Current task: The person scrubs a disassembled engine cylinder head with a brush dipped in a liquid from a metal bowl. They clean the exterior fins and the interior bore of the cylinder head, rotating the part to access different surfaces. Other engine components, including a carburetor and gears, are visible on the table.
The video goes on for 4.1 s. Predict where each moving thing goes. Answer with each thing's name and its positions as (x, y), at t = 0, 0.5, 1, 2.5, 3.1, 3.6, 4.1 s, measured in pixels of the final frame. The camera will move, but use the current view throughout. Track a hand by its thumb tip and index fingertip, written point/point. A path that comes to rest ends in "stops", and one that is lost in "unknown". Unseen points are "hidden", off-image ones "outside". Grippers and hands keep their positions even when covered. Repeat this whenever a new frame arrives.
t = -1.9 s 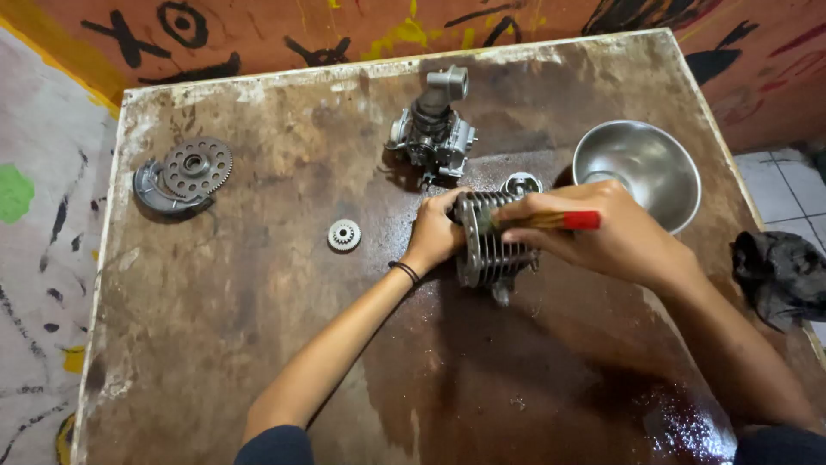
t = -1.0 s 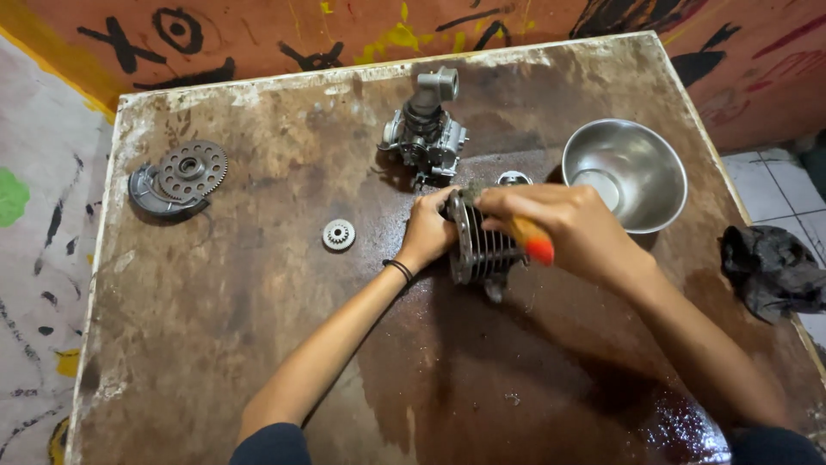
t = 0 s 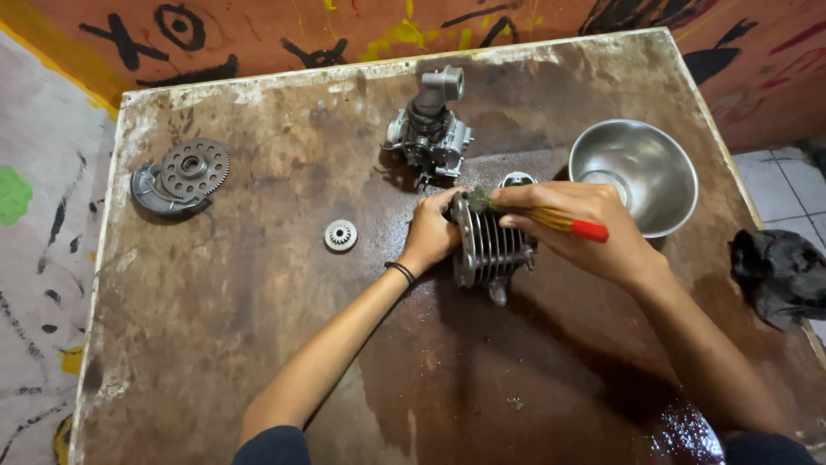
yellow paintbrush with red tip: (538, 216) (561, 188) (552, 207) (559, 167) (582, 181) (594, 201) (539, 191)
left hand: (472, 217)/(472, 194) (475, 216)/(472, 194) (474, 218)/(471, 191) (473, 215)/(471, 196) (478, 215)/(480, 188) (484, 214)/(481, 159) (490, 205)/(490, 187)
right hand: (511, 223)/(500, 198) (530, 215)/(516, 202) (523, 241)/(504, 217) (527, 195)/(517, 183) (546, 216)/(533, 203) (559, 231)/(548, 217) (516, 219)/(515, 200)

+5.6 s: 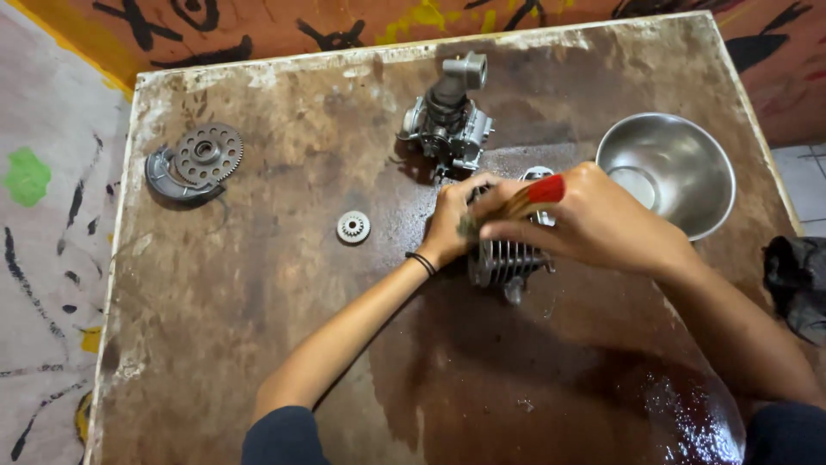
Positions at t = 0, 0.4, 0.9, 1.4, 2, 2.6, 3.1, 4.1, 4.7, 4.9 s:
finned metal engine cylinder head: (506, 248) (504, 222) (508, 233) (512, 235) (511, 237) (509, 243) (509, 241) (514, 243) (506, 245) (506, 248)
yellow paintbrush with red tip: (510, 207) (540, 272) (706, 177) (671, 153) (616, 180) (545, 191) (545, 188) (592, 355) (583, 219) (589, 210)
right hand: (494, 239)/(481, 215) (523, 258)/(499, 244) (622, 183)/(615, 162) (651, 161)/(648, 151) (551, 207)/(545, 180) (509, 237)/(492, 208) (506, 230)/(488, 203) (551, 314)/(533, 288) (538, 244)/(525, 216) (538, 244)/(519, 219)

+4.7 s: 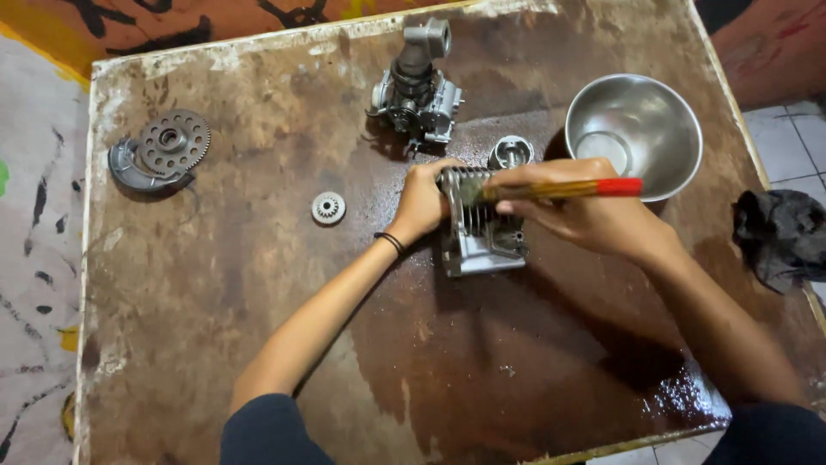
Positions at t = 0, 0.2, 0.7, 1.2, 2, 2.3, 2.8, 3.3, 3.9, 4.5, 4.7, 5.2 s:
yellow paintbrush with red tip: (551, 190) (557, 181) (561, 166) (556, 151) (562, 164) (575, 182) (572, 165) (565, 158) (575, 171) (585, 162) (584, 173) (567, 182)
right hand: (509, 218)/(496, 191) (510, 218)/(490, 195) (509, 200)/(492, 176) (507, 189)/(491, 167) (513, 198)/(495, 174) (523, 220)/(503, 198) (516, 203)/(499, 181) (511, 192)/(496, 170) (525, 211)/(506, 190) (526, 193)/(513, 168) (536, 212)/(517, 191) (525, 232)/(506, 204)

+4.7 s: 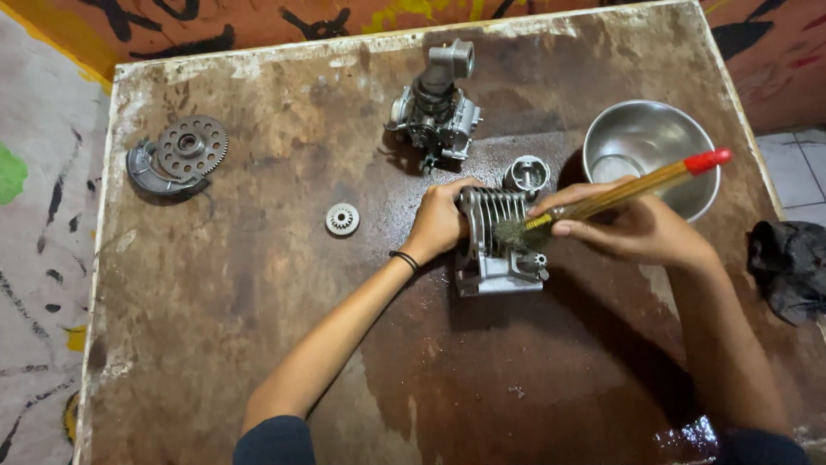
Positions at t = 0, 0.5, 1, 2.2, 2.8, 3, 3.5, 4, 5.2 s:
yellow paintbrush with red tip: (607, 198) (589, 206) (580, 205) (577, 172) (611, 200) (585, 184) (560, 206) (574, 187) (658, 146)
right hand: (555, 234)/(537, 211) (544, 254)/(525, 225) (536, 221)/(523, 197) (537, 209)/(524, 195) (559, 233)/(545, 208) (539, 209)/(530, 187) (514, 224)/(496, 200) (518, 212)/(504, 189) (626, 162)/(632, 144)

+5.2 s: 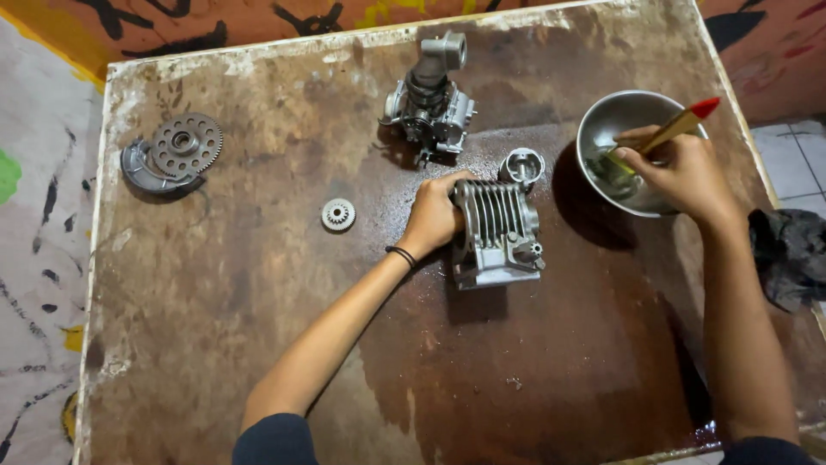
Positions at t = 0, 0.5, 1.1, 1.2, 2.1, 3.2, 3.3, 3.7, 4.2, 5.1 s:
finned metal engine cylinder head: (496, 234) (496, 235) (495, 237) (496, 231) (489, 249) (496, 233) stops
yellow paintbrush with red tip: (653, 139) (659, 126) (531, 219) (532, 221) (467, 231) (582, 354) (569, 347) (586, 350) (601, 355) (646, 335)
right hand: (621, 155)/(627, 138) (599, 148)/(610, 112) (494, 236)/(477, 210) (499, 254)/(479, 231) (461, 245)/(453, 228) (551, 321)/(546, 301) (541, 321)/(541, 303) (558, 324)/(566, 309) (576, 325)/(588, 320) (603, 308)/(610, 299)

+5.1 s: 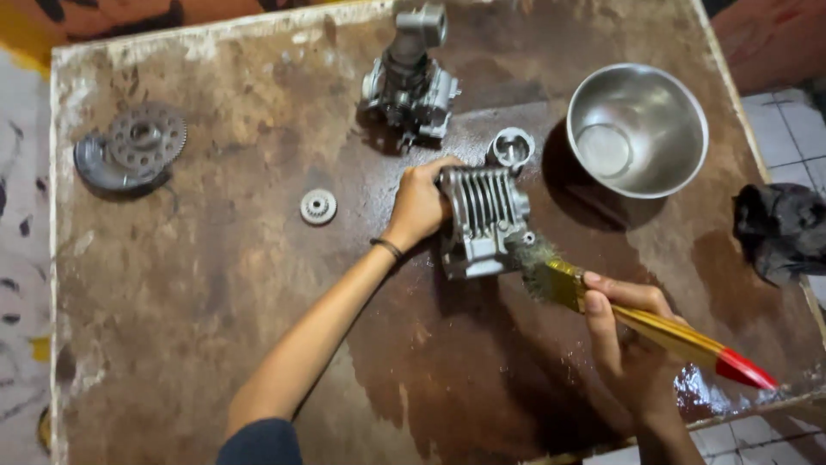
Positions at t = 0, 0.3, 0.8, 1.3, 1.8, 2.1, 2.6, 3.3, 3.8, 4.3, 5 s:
yellow paintbrush with red tip: (639, 320) (682, 246) (610, 177) (605, 163) (615, 156) (616, 162) (612, 171) (581, 136) (511, 145) (510, 138) (513, 312)
right hand: (595, 295)/(602, 285) (667, 234)/(656, 235) (595, 178)/(581, 183) (594, 160)/(578, 169) (585, 165)/(572, 169) (588, 169)/(575, 171) (586, 179)/(579, 177) (571, 144)/(546, 155) (506, 152)/(501, 161) (500, 165)/(505, 167) (505, 306)/(475, 273)

